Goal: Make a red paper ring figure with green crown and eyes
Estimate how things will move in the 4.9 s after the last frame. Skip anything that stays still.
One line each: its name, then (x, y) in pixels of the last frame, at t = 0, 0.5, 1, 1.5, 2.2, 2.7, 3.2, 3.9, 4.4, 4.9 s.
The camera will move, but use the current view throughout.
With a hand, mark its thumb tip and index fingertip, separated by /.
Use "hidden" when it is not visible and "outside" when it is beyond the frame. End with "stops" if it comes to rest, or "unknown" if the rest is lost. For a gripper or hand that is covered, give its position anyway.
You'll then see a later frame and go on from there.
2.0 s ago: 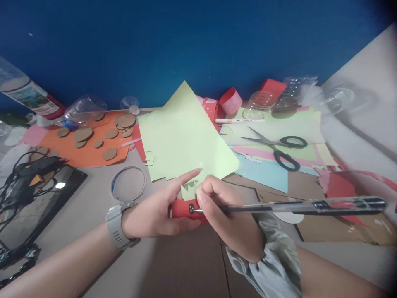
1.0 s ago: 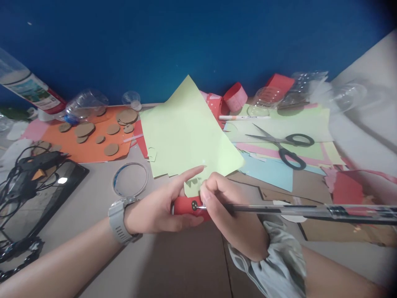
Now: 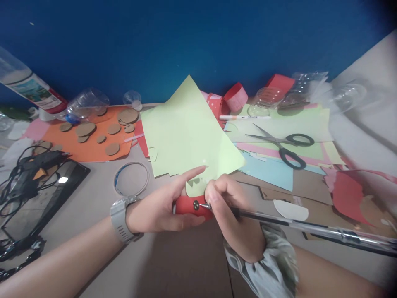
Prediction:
clear black gel pen: (298, 225) (295, 245) (286, 234) (282, 228) (287, 228) (286, 227) (288, 230) (287, 226) (285, 222) (284, 226)
right hand: (212, 187)/(217, 206) (212, 198)/(223, 218) (203, 196)/(212, 212) (202, 195)/(212, 213) (203, 191)/(215, 211) (203, 193)/(215, 213) (201, 193)/(217, 212) (205, 191)/(219, 211) (204, 191)/(216, 211) (206, 189)/(213, 210)

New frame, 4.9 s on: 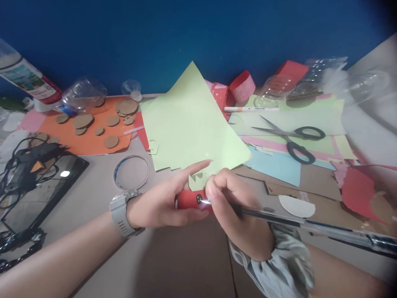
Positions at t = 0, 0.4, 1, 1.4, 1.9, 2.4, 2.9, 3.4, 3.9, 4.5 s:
red paper ring figure with green crown: (194, 195) (193, 195) (193, 196) (194, 195) (195, 190) (195, 186) (195, 185) (193, 181) (191, 191) (192, 191)
clear black gel pen: (298, 223) (295, 222) (291, 221) (312, 220) (322, 217) (319, 215) (295, 196) (305, 212) (297, 206) (296, 207)
left hand: (203, 215)/(209, 161) (204, 215)/(209, 160) (203, 216)/(209, 161) (203, 218)/(209, 162) (203, 215)/(190, 153) (201, 204)/(191, 149) (204, 212)/(190, 147) (207, 202)/(189, 147) (207, 211)/(188, 151) (206, 211)/(193, 153)
right hand: (210, 184)/(217, 205) (211, 184)/(218, 205) (209, 184)/(218, 205) (211, 183)/(221, 205) (232, 174)/(230, 198) (234, 173)/(226, 197) (240, 166)/(223, 188) (218, 171)/(220, 191) (211, 179)/(217, 196) (209, 179)/(215, 195)

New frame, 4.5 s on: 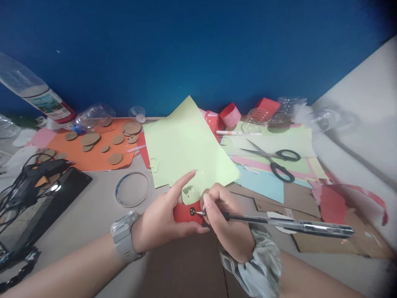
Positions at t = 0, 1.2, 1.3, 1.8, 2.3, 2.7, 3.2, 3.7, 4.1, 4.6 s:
clear black gel pen: (274, 222) (267, 208) (268, 209) (273, 221) (276, 219) (277, 217) (276, 215) (272, 211) (281, 229) (285, 233)
left hand: (202, 227)/(190, 172) (199, 229)/(193, 171) (200, 228)/(196, 172) (199, 229)/(197, 170) (200, 225)/(200, 175) (201, 225)/(200, 174) (202, 225)/(203, 178) (202, 223)/(200, 184) (206, 228)/(203, 193) (207, 230)/(204, 191)
right hand: (203, 195)/(210, 211) (214, 186)/(215, 205) (215, 186)/(216, 206) (206, 195)/(214, 209) (205, 194)/(215, 211) (205, 194)/(217, 211) (205, 195)/(217, 213) (209, 189)/(217, 206) (207, 199)/(215, 215) (206, 200)/(215, 219)

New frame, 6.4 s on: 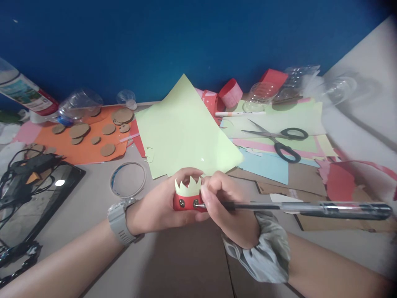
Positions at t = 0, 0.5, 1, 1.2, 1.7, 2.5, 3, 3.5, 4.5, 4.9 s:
clear black gel pen: (293, 208) (290, 209) (286, 203) (297, 214) (301, 216) (301, 215) (302, 211) (304, 215) (303, 210) (301, 211)
left hand: (207, 217)/(205, 176) (207, 217)/(204, 174) (207, 219)/(201, 173) (204, 215)/(202, 169) (193, 195)/(201, 159) (195, 195)/(202, 164) (196, 196)/(203, 166) (196, 195)/(204, 167) (196, 193)/(201, 166) (195, 193)/(199, 166)

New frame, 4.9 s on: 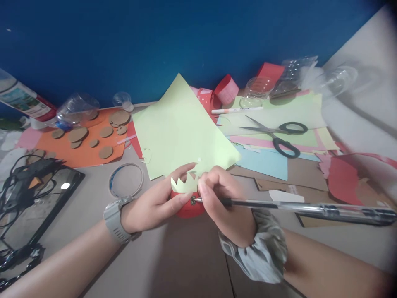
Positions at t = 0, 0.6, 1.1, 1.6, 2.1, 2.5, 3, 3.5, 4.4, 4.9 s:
clear black gel pen: (295, 208) (291, 210) (289, 204) (289, 200) (298, 212) (299, 215) (297, 213) (295, 216) (295, 211) (293, 215)
left hand: (191, 192)/(195, 165) (191, 193)/(195, 165) (191, 193)/(196, 167) (193, 193)/(199, 165) (192, 191)/(190, 155) (193, 192)/(194, 156) (192, 193)/(195, 158) (191, 191)/(193, 160) stops

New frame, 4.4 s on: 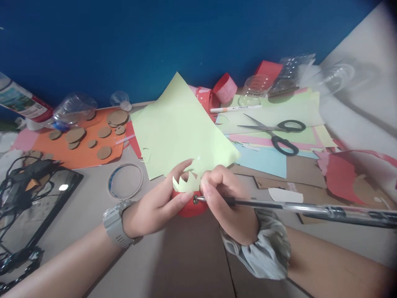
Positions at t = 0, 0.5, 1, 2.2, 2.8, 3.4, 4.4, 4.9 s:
clear black gel pen: (295, 209) (293, 212) (296, 214) (292, 211) (295, 204) (286, 199) (288, 201) (290, 201)

